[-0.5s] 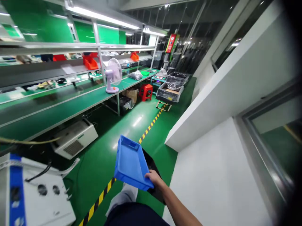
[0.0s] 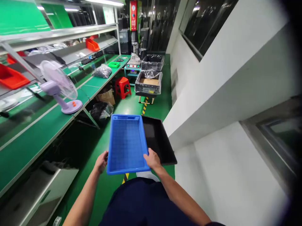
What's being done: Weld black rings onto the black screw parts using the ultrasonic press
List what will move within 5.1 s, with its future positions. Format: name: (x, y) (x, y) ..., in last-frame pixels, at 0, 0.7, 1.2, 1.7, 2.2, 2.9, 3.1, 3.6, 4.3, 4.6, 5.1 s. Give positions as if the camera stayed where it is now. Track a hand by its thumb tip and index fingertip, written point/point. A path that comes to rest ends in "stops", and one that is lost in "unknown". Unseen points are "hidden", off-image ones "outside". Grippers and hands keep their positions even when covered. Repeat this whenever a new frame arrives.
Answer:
blue plastic tray: (127, 144) (114, 99) (115, 78) (113, 72) (115, 67) (117, 65) (113, 63) (111, 64) stops
black plastic tray: (157, 140) (129, 91) (127, 74) (127, 65) (125, 56) (122, 60) stops
bunch of black screw parts: hidden hidden hidden hidden hidden (120, 66) (120, 66) (120, 66) (119, 66) (119, 63) (118, 58)
right hand: (147, 155)/(147, 155) (126, 96)/(126, 95) (127, 71)/(127, 74) (128, 62)/(129, 63) (127, 53)/(127, 54) (124, 58)/(124, 59) (123, 58)/(123, 58) (121, 62)/(121, 63) (120, 66)/(121, 66) unknown

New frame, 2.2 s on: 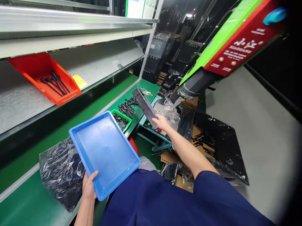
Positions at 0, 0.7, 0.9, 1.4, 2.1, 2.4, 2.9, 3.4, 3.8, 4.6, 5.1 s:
blue plastic tray: (105, 154) (117, 125) (110, 112) (108, 107) (106, 101) stops
black plastic tray: (145, 108) (139, 87) stops
green basket of black rings: (121, 121) (121, 121) (121, 121) (121, 121) (117, 125) (115, 126) stops
bunch of black screw parts: hidden (129, 110) (129, 110) (129, 110) (127, 110) (127, 105) (128, 97) (107, 101) (108, 100) (108, 100) hidden
bunch of black screw parts: hidden hidden hidden hidden hidden hidden (126, 107) (126, 107) (126, 106) (113, 94) hidden
left hand: (98, 170)/(95, 164) (120, 126)/(116, 131) (116, 113)/(112, 116) unknown
right hand: (153, 119)/(154, 121) (143, 91)/(143, 91) (140, 91)/(140, 90) (133, 105)/(132, 105) (128, 113)/(130, 108) unknown

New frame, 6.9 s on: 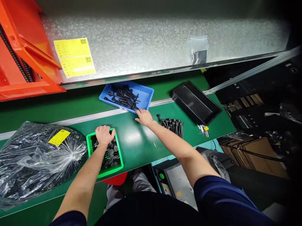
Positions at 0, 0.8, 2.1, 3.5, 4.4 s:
blue plastic tray: (126, 97) (129, 117) stops
black plastic tray: (195, 102) (195, 102) (194, 104) (189, 113) (189, 113)
green basket of black rings: (105, 152) (111, 146) stops
bunch of black screw parts: (176, 127) (181, 127) (202, 115) (187, 113) (187, 113)
left hand: (114, 129)/(110, 131) (113, 124)/(108, 117) (178, 110)/(180, 111) (160, 120)/(162, 117) (165, 121)/(164, 116)
right hand: (136, 117)/(136, 111) (167, 132)/(178, 128) (199, 126)/(201, 118) (166, 130)/(166, 125) (172, 138)/(173, 137)

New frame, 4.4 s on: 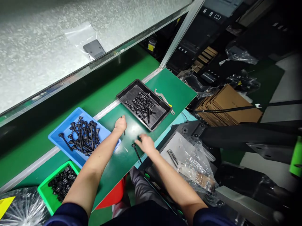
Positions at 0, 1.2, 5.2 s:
blue plastic tray: (84, 139) (101, 141) (108, 129)
black plastic tray: (143, 104) (133, 112) (139, 110)
left hand: (126, 123)/(124, 118) (124, 159)/(125, 156) (81, 195)/(71, 189)
right hand: (137, 138)/(139, 135) (127, 132)/(128, 127) (140, 197)/(140, 194)

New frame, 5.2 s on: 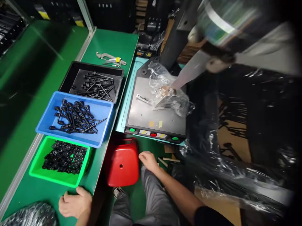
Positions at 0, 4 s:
right hand: (142, 156)/(142, 154) outside

